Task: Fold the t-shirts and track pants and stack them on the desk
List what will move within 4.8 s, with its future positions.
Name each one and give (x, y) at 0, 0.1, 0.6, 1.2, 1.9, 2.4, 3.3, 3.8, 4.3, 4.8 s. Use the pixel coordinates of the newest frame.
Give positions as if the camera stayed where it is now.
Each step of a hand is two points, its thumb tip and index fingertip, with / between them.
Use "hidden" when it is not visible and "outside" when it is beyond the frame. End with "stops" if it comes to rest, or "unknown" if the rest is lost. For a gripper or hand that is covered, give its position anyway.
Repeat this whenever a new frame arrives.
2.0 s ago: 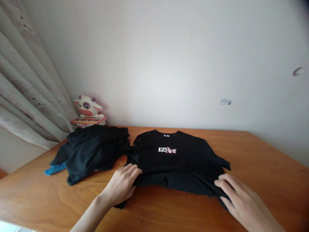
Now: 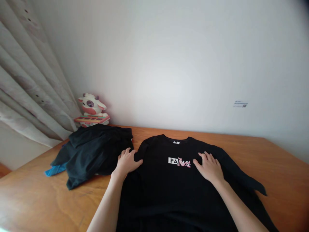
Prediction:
black t-shirt with pink and white print: (182, 187) (183, 187) (183, 185) (189, 184) (185, 186) (185, 182) (185, 184) (179, 187) (182, 183) (179, 183)
left hand: (141, 158)/(136, 151) (137, 157)/(136, 152) (128, 139)/(127, 138) (165, 152)/(164, 138) (156, 164)/(153, 166) (161, 141)/(163, 141) (151, 144)/(149, 145) (125, 175)/(126, 175) (159, 148)/(157, 142) (156, 143)/(153, 138)
right hand: (195, 158)/(200, 154) (194, 157)/(199, 155) (171, 160)/(175, 152) (176, 150)/(172, 150) (175, 157)/(173, 155) (174, 157)/(171, 153) (164, 163)/(163, 159) (165, 164)/(163, 163) (167, 162)/(167, 158) (169, 161)/(167, 155)

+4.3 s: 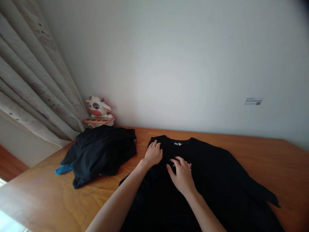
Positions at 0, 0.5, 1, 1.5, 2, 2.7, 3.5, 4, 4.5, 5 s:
black t-shirt with pink and white print: (186, 188) (183, 187) (183, 192) (182, 188) (181, 187) (179, 186) (183, 189) (182, 191) (182, 189) (187, 187)
left hand: (161, 149)/(160, 143) (159, 144)/(156, 140) (168, 150)/(161, 142) (168, 156)/(164, 147) (170, 157)/(165, 147) (169, 157)/(165, 148) (198, 162)/(195, 155) (189, 167)/(191, 161) (190, 165)/(189, 163) (203, 146)/(200, 147)
right hand: (169, 165)/(170, 161) (172, 163)/(170, 157) (172, 163)/(173, 157) (188, 156)/(186, 155) (242, 172)/(248, 176) (205, 177)/(209, 177) (236, 200)/(222, 188) (233, 193)/(231, 193) (223, 167)/(222, 173) (244, 205)/(232, 188)

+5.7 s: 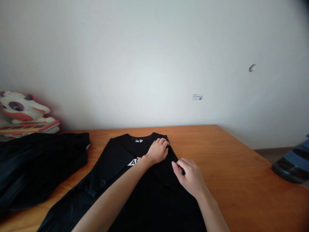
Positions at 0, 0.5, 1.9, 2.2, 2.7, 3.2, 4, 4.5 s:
black t-shirt with pink and white print: (140, 188) (140, 188) (133, 188) (128, 189) (121, 191) (117, 192) (109, 213) (109, 213)
left hand: (167, 148)/(169, 145) (157, 147)/(158, 143) (122, 164)/(125, 155) (121, 164)/(125, 155) (120, 167)/(123, 167) (120, 161)/(125, 157) (114, 176)/(114, 165) (115, 170)/(116, 158)
right hand: (174, 163)/(181, 175) (169, 167)/(169, 171) (142, 158)/(139, 157) (140, 159)/(139, 162) (141, 154)/(141, 156) (140, 159)/(138, 152) (151, 166)/(154, 157) (157, 163)/(162, 152)

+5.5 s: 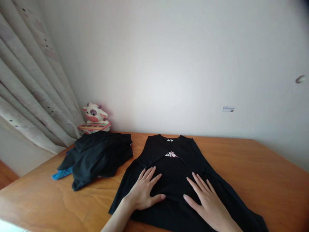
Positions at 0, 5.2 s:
black t-shirt with pink and white print: (175, 180) (174, 189)
left hand: (164, 199)/(162, 175) (116, 169)/(117, 180)
right hand: (186, 196)/(187, 178) (248, 192)/(240, 194)

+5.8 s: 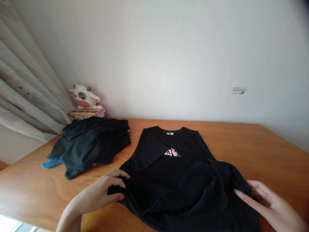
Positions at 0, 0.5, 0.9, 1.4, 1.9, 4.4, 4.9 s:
black t-shirt with pink and white print: (179, 180) (178, 180) (178, 181) (172, 167) (171, 168) (180, 186) (179, 180)
left hand: (122, 197)/(125, 193) (122, 184)/(117, 181) (118, 177)/(119, 177) (127, 144)/(125, 142) (121, 180)/(111, 180) (127, 160)/(116, 163) (139, 141)/(138, 138)
right hand: (238, 191)/(238, 187) (229, 167)/(225, 160) (224, 167)/(222, 169) (237, 152)/(234, 160) (251, 202)/(250, 202) (243, 165)/(255, 173) (224, 147)/(221, 144)

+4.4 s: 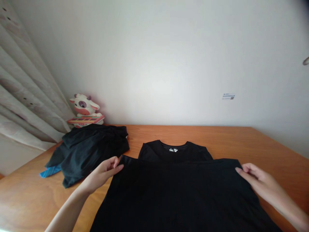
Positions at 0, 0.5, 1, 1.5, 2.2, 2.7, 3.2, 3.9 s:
black t-shirt with pink and white print: (176, 190) (176, 184) (177, 182) (179, 181) (175, 180) (194, 172) (269, 190) (273, 178)
left hand: (124, 165)/(114, 168) (136, 146)/(136, 144) (140, 141)/(142, 134) (165, 150)/(161, 144) (146, 145)/(147, 143) (175, 173)/(170, 169) (185, 172)/(185, 163) (185, 172)/(186, 163)
right hand: (234, 166)/(246, 173) (218, 150)/(215, 147) (205, 141)/(206, 138) (178, 150)/(181, 144) (195, 152)/(194, 147) (217, 158)/(218, 153) (295, 184)/(304, 192) (243, 174)/(246, 162)

